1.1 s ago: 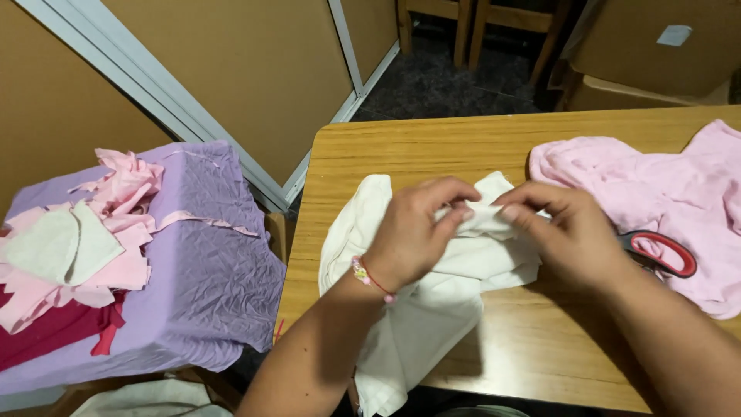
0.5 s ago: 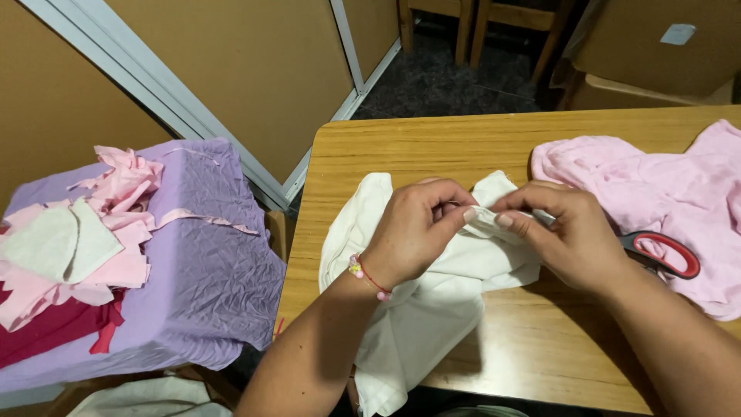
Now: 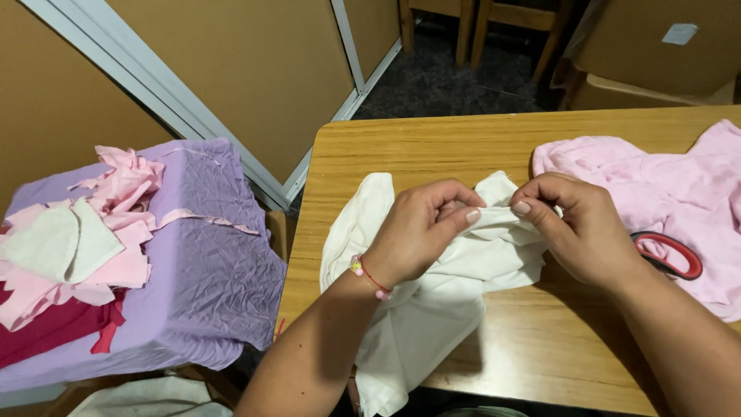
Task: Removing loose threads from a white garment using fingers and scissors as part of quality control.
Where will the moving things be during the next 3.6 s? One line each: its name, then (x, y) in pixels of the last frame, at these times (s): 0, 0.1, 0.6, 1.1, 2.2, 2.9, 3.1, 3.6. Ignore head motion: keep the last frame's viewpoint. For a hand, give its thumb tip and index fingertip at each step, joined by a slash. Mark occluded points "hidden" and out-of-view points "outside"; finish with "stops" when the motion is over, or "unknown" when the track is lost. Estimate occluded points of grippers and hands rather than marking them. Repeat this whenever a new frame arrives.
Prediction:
white garment: (433, 284) (433, 284) (433, 286) (435, 289) (434, 293) (435, 295) (436, 295) (435, 302)
left hand: (477, 214)/(480, 214) (484, 222)/(490, 216) (484, 215)/(488, 218) (488, 215)/(492, 220) (487, 220)/(486, 217) (484, 222)/(482, 222) (485, 222)/(483, 220) (486, 231)/(485, 227)
right hand: (519, 202)/(517, 213) (517, 203)/(516, 214) (513, 218)/(509, 207) (504, 218)/(504, 211) (503, 218)/(505, 210) (532, 196)/(534, 191) (502, 224)/(502, 213) (506, 211)/(510, 218)

